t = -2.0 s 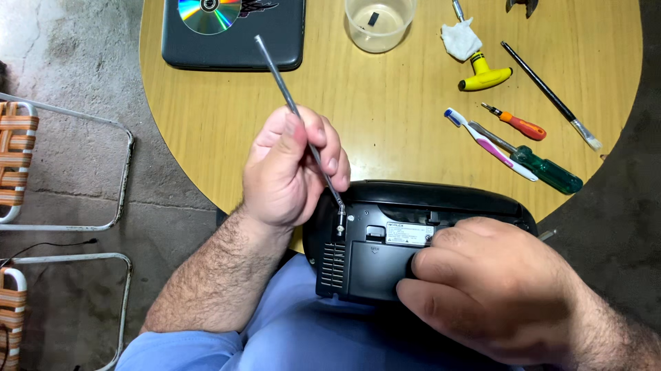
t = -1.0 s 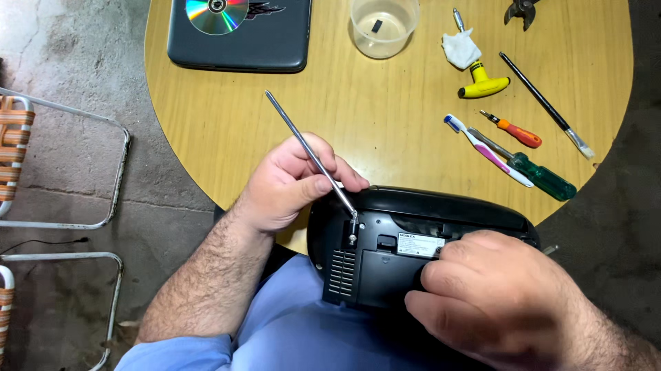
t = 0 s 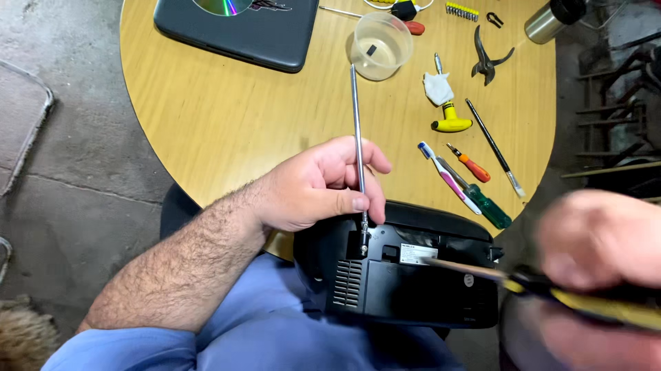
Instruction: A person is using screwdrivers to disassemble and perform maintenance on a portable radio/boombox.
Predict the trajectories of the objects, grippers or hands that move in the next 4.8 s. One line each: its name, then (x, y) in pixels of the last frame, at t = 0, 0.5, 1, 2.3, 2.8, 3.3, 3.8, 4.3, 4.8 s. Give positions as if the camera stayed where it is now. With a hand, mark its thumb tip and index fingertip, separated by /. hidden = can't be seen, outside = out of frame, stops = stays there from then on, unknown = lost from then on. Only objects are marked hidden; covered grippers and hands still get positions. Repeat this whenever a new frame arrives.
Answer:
silver telescopic antenna: (359, 144) (358, 144) (295, 170) (438, 161) (417, 186) (403, 192) (396, 126) (275, 151) (275, 154)
black and yellow screwdriver: (547, 289) (490, 233) (488, 232) hidden hidden (447, 253) (467, 273) (489, 224) (478, 208)
left hand: (368, 202)/(388, 171) (367, 193)/(383, 170) (331, 206)/(325, 197) (394, 211)/(410, 208) (395, 216)/(389, 207) (392, 214)/(401, 209) (370, 178)/(380, 169) (296, 164)/(296, 163) (318, 176)/(323, 178)
right hand: (600, 319)/(583, 284) (495, 236)/(501, 211) (503, 235)/(512, 223) unknown

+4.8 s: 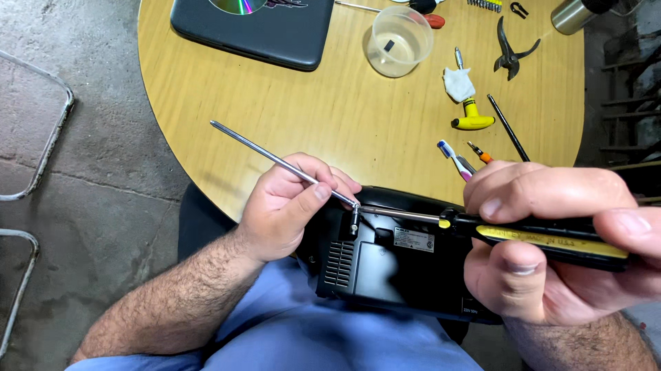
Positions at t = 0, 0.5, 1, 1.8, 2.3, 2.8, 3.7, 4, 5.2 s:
black and yellow screwdriver: (494, 231) (472, 223) (407, 196) (419, 180) (429, 169) (378, 204) (493, 208) (465, 211) hidden
small orange screwdriver: (482, 155) (482, 155) (482, 155) (482, 155) (482, 155) (482, 155) (482, 155) (482, 155) (418, 187)
left hand: (327, 186)/(332, 187) (327, 187)/(331, 189) (327, 188)/(333, 189) (332, 186)/(336, 188) (332, 187)/(334, 187) (334, 185)/(338, 186) (343, 204)/(342, 203) (340, 203)/(345, 200) (349, 208)/(353, 201)
right hand: (531, 255)/(618, 227) (516, 239)/(584, 206) (452, 225)/(490, 143) (477, 181)/(506, 108) (492, 145)/(505, 128) (495, 226)/(484, 208) (523, 222)/(525, 221) (471, 229)/(472, 223) (433, 197)/(446, 146)

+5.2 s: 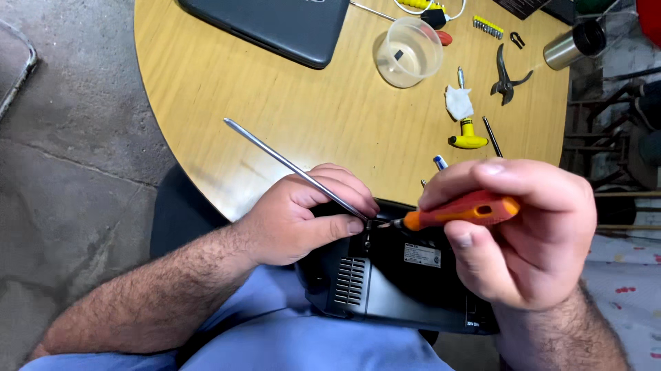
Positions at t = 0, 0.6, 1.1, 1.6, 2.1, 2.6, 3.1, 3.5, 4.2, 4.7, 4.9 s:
silver telescopic antenna: (296, 170) (298, 168) (297, 167) (295, 167) (298, 163) (298, 160) (308, 156) (308, 159) (305, 160) stops
small orange screwdriver: (452, 212) (434, 214) (421, 223) (419, 227) (420, 222) (409, 217) (419, 221) (433, 215) stops
right hand: (470, 225)/(491, 175) (434, 224)/(453, 194) (430, 238)/(438, 211) (475, 266)/(431, 219) (425, 246)/(452, 206) (440, 228)/(424, 216) (458, 230)/(454, 206) (472, 220)/(481, 192) (472, 211)/(468, 191) (424, 231)/(455, 216) (464, 214)/(467, 185)

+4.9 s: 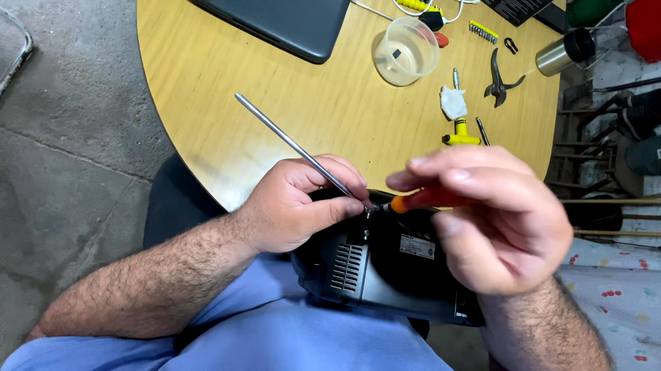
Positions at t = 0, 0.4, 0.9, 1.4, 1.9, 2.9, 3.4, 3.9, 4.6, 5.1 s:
silver telescopic antenna: (302, 151) (304, 150) (305, 150) (303, 152) (302, 152) (298, 150) (294, 157) (296, 150) (298, 135) (325, 77)
small orange screwdriver: (426, 200) (435, 204) (514, 221) (404, 216) (397, 223) (387, 223) (399, 219) (387, 227) (473, 215) (550, 182)
left hand: (361, 205)/(363, 197) (364, 206)/(366, 197) (363, 204)/(366, 197) (355, 205)/(359, 187) (358, 205)/(364, 192) (354, 206)/(360, 194) (357, 210)/(362, 197) (354, 202)/(362, 192) (352, 185)/(357, 182) (364, 130)/(368, 128)
right hand: (456, 199)/(459, 170) (443, 213)/(451, 172) (485, 232)/(519, 215) (373, 215)/(376, 210) (383, 222)/(374, 214) (377, 221)/(376, 215) (375, 221)/(378, 210) (385, 223)/(384, 213) (446, 197)/(447, 194) (536, 173)/(532, 175)

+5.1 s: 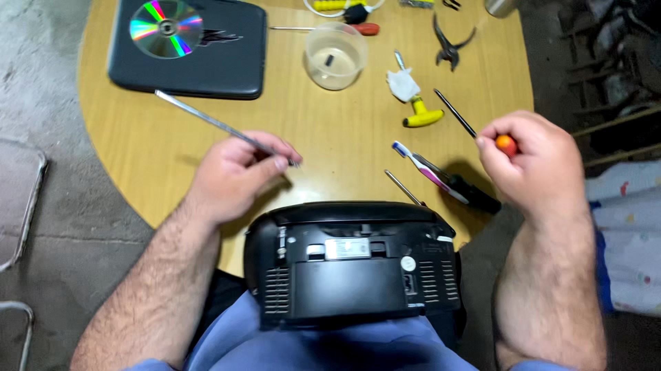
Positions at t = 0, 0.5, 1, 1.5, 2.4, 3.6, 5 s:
silver telescopic antenna: (227, 128) (294, 93) (273, 91) (273, 81) (279, 82) (274, 70) (272, 77)
small orange screwdriver: (504, 144) (489, 104) (477, 96) (504, 112) (467, 90) (351, 57) (458, 159)
clear plastic cup: (335, 56) (335, 56) (335, 56) (335, 56) (335, 56) (345, 41) (350, 45)
left hand: (287, 160)/(291, 157) (290, 131)/(285, 127) (271, 130)/(263, 129) (270, 117)/(263, 113) (259, 119)/(250, 126) (264, 111)/(258, 116) (267, 110)/(259, 116)
right hand: (487, 139)/(484, 143) (481, 105)/(480, 109) (467, 99)/(469, 101) (489, 111)/(486, 112) (458, 97)/(461, 95) (347, 68)/(347, 65) (422, 165)/(427, 163)

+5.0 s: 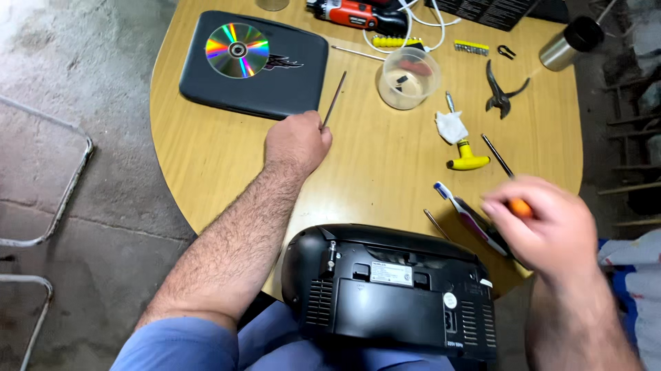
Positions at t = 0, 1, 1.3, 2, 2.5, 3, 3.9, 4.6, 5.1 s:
black portable radio boombox: (387, 291) (391, 289) (392, 304) (401, 357) (402, 358) (401, 362) (420, 365) (402, 362) (396, 352)
black and yellow screwdriver: (438, 226) (438, 226) (438, 226) (438, 226) (438, 226) (438, 226) (472, 250) outside outside
small orange screwdriver: (518, 207) outside outside outside outside (562, 227) (523, 234) stops
left hand: (323, 130)/(314, 134) (298, 246)/(316, 223) outside/(318, 243) outside/(358, 340) outside/(353, 302) outside/(343, 318) outside/(360, 313) outside/(352, 304) outside/(349, 295)
right hand: (477, 206)/(481, 205) (523, 345)/(481, 281) (472, 342)/(464, 278) outside/(485, 309) outside (538, 219)/(553, 213) (489, 292)/(485, 259) outside outside

